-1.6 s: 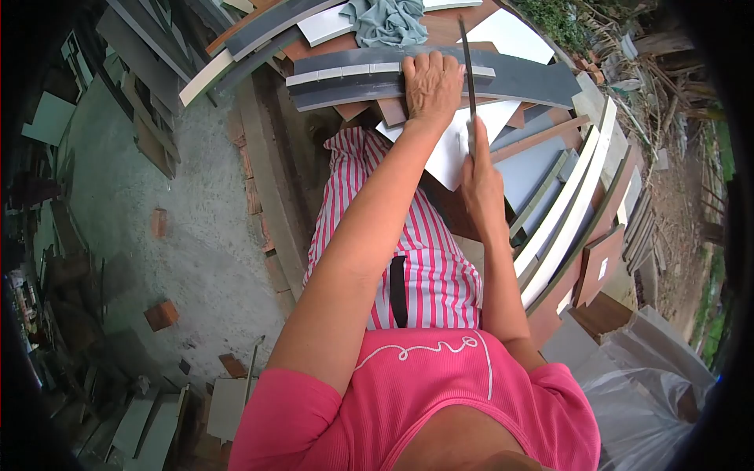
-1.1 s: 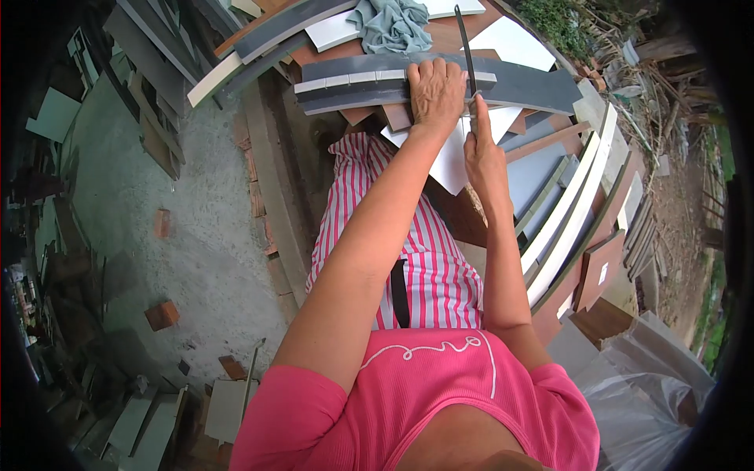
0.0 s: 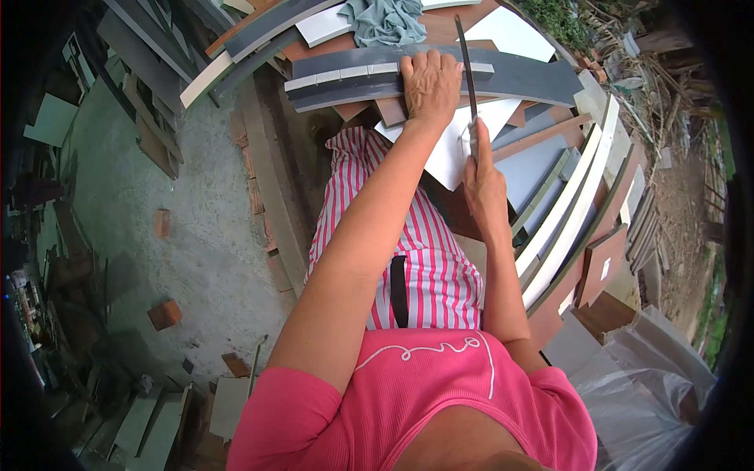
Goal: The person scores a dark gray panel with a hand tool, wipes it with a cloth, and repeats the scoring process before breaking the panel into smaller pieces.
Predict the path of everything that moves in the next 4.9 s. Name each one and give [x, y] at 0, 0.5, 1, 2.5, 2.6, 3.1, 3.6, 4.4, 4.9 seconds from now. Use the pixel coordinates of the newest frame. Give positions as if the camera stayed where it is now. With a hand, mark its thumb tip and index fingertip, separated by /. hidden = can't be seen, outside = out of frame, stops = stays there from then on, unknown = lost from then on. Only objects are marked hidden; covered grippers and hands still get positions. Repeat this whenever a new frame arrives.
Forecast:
hand saw with thin dark blade: [471, 92] [476, 134] [473, 117] [475, 115] [473, 92] [477, 134] [472, 90] [477, 129] [471, 87]
right hand: [470, 163]/[482, 123] [473, 206]/[487, 169] [470, 187]/[482, 149] [473, 185]/[486, 144] [475, 167]/[484, 124] [473, 204]/[485, 166] [473, 161]/[483, 121] [475, 202]/[487, 162] [473, 160]/[484, 120]

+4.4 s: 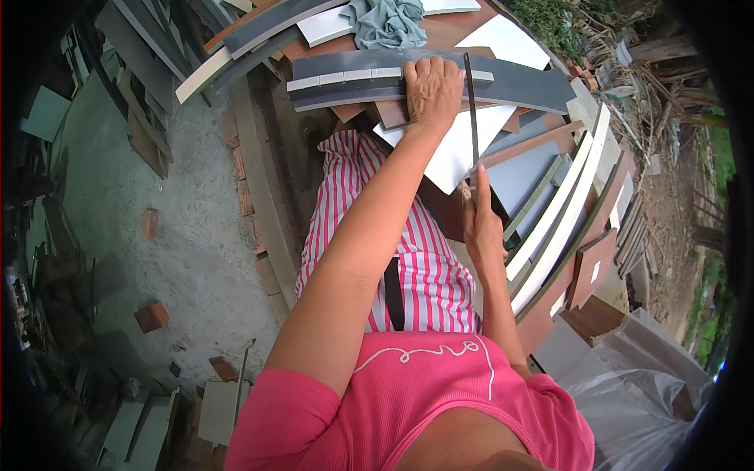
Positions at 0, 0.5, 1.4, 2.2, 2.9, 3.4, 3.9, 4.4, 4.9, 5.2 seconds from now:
hand saw with thin dark blade: [475, 133] [471, 92] [475, 128] [470, 81] [469, 73] [475, 130] [472, 118] [469, 76] [469, 71] [471, 107]
right hand: [471, 205]/[484, 166] [470, 164]/[482, 125] [472, 199]/[486, 162] [469, 150]/[479, 111] [470, 141]/[479, 101] [472, 202]/[486, 164] [470, 191]/[482, 150] [470, 150]/[480, 109] [468, 139]/[478, 99] [467, 180]/[479, 142]

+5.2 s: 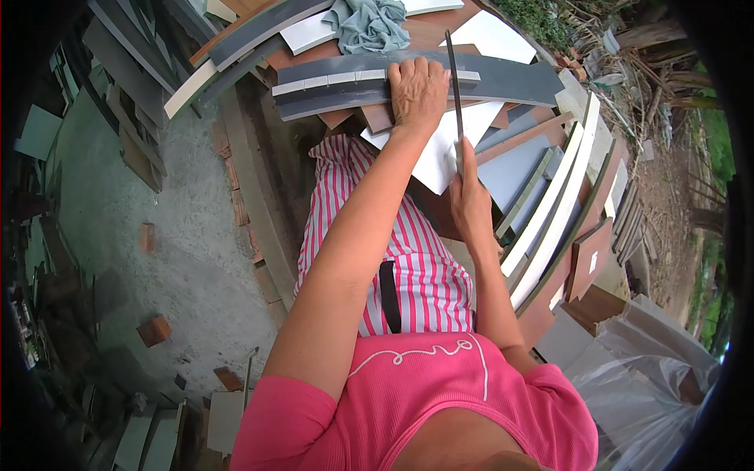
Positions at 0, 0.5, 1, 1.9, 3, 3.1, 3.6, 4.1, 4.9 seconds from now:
hand saw with thin dark blade: [457, 106] [453, 71] [454, 82] [456, 95] [455, 69] [452, 67] [458, 63] [466, 70] [480, 96]
right hand: [458, 179]/[468, 140] [456, 137]/[467, 98] [458, 153]/[466, 111] [460, 166]/[468, 124] [458, 136]/[469, 95] [454, 134]/[466, 93] [464, 131]/[474, 91] [464, 135]/[483, 101] [482, 165]/[492, 125]

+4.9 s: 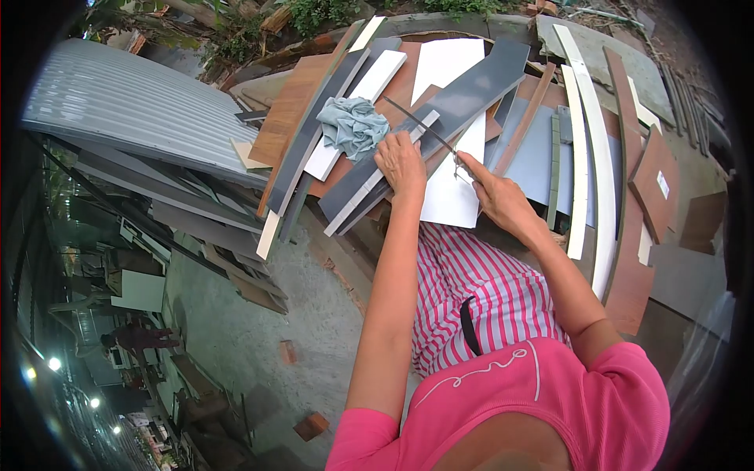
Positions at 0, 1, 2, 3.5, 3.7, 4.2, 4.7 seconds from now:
hand saw with thin dark blade: [438, 139] [421, 132] [440, 151] [416, 129] [405, 124] stops
right hand: [478, 188]/[464, 152] [461, 174]/[446, 142] [480, 199]/[467, 165] [459, 170]/[441, 141] [449, 164]/[430, 135] [445, 161]/[428, 132] [442, 163]/[427, 132]

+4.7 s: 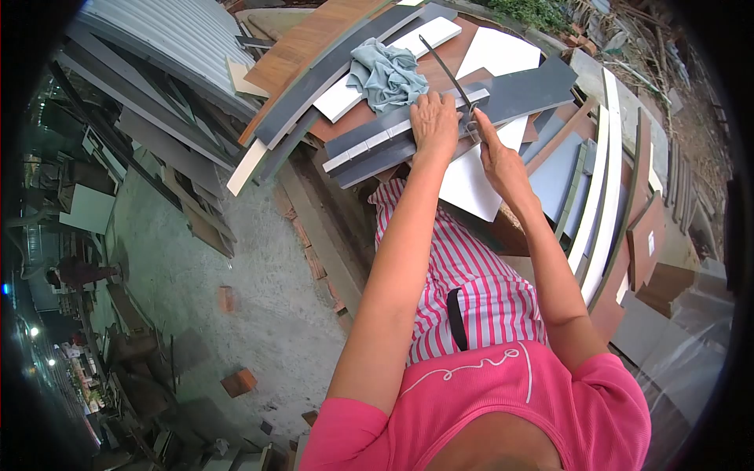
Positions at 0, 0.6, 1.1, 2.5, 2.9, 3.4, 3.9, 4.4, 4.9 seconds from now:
hand saw with thin dark blade: [459, 89] [484, 127] [491, 141] [460, 94] [488, 149] [485, 139] [505, 146] [475, 92] [486, 112]
right hand: [485, 147]/[481, 111] [511, 187]/[506, 149] [516, 203]/[514, 165] [483, 153]/[480, 114] [506, 213]/[507, 173] [510, 206]/[509, 164] [523, 211]/[530, 179] [497, 144]/[499, 120] [509, 167]/[511, 143]

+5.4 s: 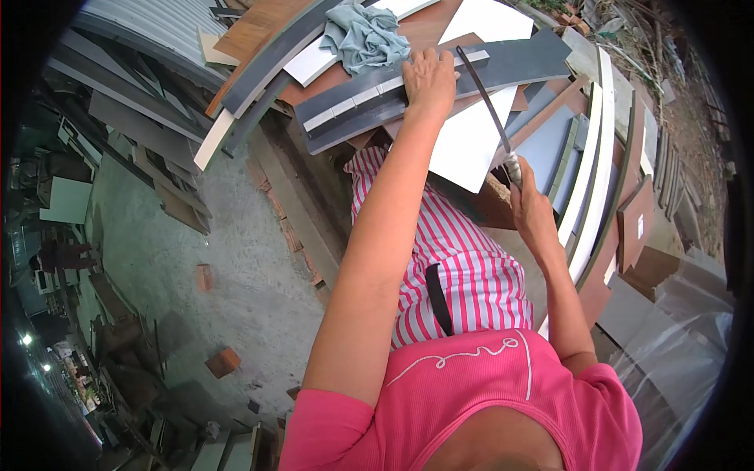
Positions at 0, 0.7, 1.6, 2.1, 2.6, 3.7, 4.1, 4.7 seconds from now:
hand saw with thin dark blade: [496, 121] [493, 115] [462, 50] [466, 52] [463, 46] [497, 106] [491, 101] [475, 72]
right hand: [513, 186]/[519, 158] [513, 180]/[517, 151] [485, 97]/[488, 75] [486, 103]/[492, 81] [474, 88]/[487, 91] [516, 153]/[521, 146] [505, 152]/[511, 155] [493, 127]/[496, 122]

